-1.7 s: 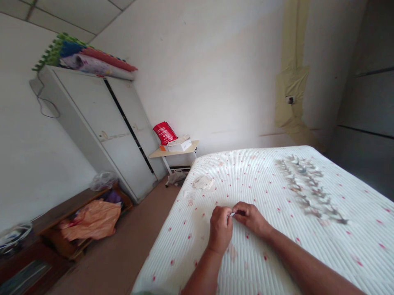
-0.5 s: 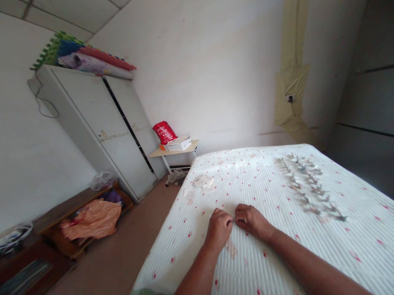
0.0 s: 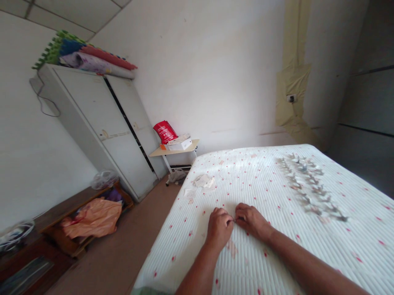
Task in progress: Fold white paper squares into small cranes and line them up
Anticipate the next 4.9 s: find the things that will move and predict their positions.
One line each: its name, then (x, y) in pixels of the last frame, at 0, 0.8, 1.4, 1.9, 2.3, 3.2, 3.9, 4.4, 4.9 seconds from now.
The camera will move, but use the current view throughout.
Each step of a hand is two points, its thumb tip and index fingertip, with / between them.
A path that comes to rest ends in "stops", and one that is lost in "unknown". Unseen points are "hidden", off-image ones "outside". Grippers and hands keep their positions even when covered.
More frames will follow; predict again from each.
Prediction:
right hand: (239, 220)/(239, 225) (239, 214)/(239, 215) stops

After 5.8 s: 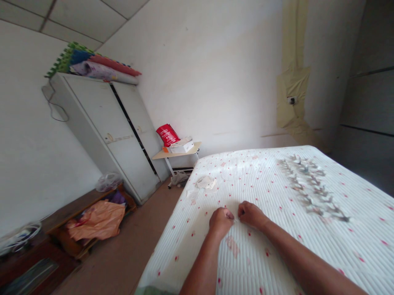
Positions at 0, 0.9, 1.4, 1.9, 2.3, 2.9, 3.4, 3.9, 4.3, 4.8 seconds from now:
folded white paper: (236, 219) (236, 218) (234, 215) (230, 213) (231, 214) (230, 214) (230, 215) (231, 216) (231, 214) (231, 219)
left hand: (230, 222)/(232, 219) (233, 221)/(236, 220) (233, 217)/(235, 217) (228, 213)/(228, 210) (231, 214)/(228, 211) (232, 218)/(229, 211) (231, 216)/(228, 208) (230, 216)/(227, 209) (232, 219)/(230, 212) (226, 220)/(227, 219)
right hand: (244, 216)/(241, 218) (244, 217)/(235, 218) (240, 217)/(235, 217) (237, 218)/(235, 214) (239, 218)/(229, 213) (238, 216)/(226, 214) (239, 218)/(226, 213) (237, 220)/(235, 218) (236, 220)/(232, 215) (237, 224)/(233, 219)

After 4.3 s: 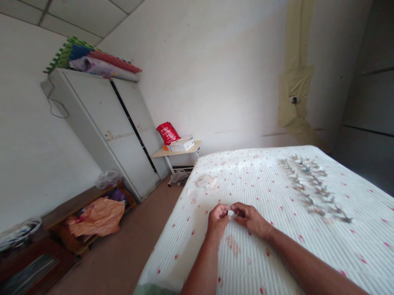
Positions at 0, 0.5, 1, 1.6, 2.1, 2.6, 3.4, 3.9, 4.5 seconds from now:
left hand: (232, 218)/(230, 211) (226, 219)/(227, 218) (226, 220)/(228, 217) (227, 220)/(229, 220) (229, 218)/(228, 218) (227, 217)/(227, 217) (230, 214)/(231, 214) stops
right hand: (236, 219)/(232, 214) (238, 224)/(233, 218) (237, 222)/(233, 218) (235, 214)/(233, 214) (240, 220)/(232, 219) (235, 222)/(231, 218) (234, 212)/(234, 209) stops

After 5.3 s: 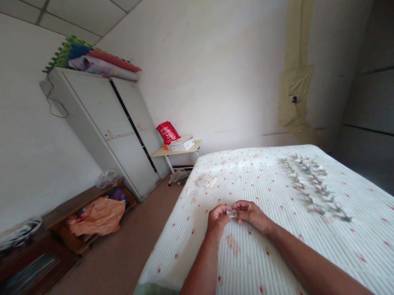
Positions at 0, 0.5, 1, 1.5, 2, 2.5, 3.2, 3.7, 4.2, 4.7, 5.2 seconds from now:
right hand: (234, 214)/(233, 211) (235, 216)/(233, 211) (235, 216)/(236, 215) (235, 215)/(238, 217) (236, 212)/(235, 213) stops

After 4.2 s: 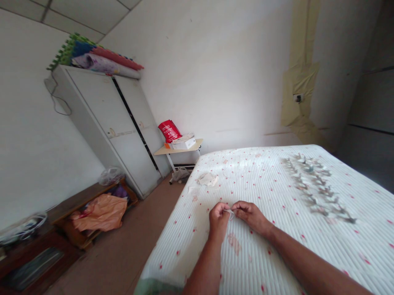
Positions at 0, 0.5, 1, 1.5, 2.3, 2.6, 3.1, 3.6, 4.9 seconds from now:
left hand: (229, 213)/(229, 211) (231, 211)/(230, 213) (233, 213)/(230, 215) (233, 213)/(233, 216) (227, 205)/(231, 208) (228, 205)/(233, 208) (231, 207)/(233, 211) (233, 209)/(233, 211) (235, 214)/(233, 206)

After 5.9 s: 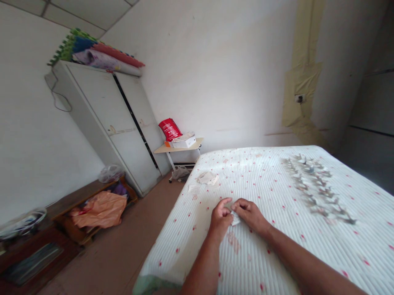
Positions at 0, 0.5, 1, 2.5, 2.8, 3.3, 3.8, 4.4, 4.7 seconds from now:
folded white paper: (235, 217) (236, 216) (236, 213) (234, 213) (234, 213) (236, 213) (230, 206) (234, 207) (233, 208)
left hand: (234, 215)/(231, 200) (238, 218)/(231, 198) (237, 213)/(235, 216) (235, 213)/(233, 216) (235, 213)/(234, 216) (237, 215)/(236, 217) (229, 210)/(230, 210) (233, 214)/(236, 204) (230, 211)/(233, 205)
right hand: (233, 208)/(236, 213) (235, 209)/(237, 208) (236, 207)/(238, 207) (234, 206)/(237, 212) (237, 202)/(239, 210) (235, 203)/(241, 213) (236, 201)/(239, 202) (237, 205)/(238, 204) (237, 207)/(237, 206)

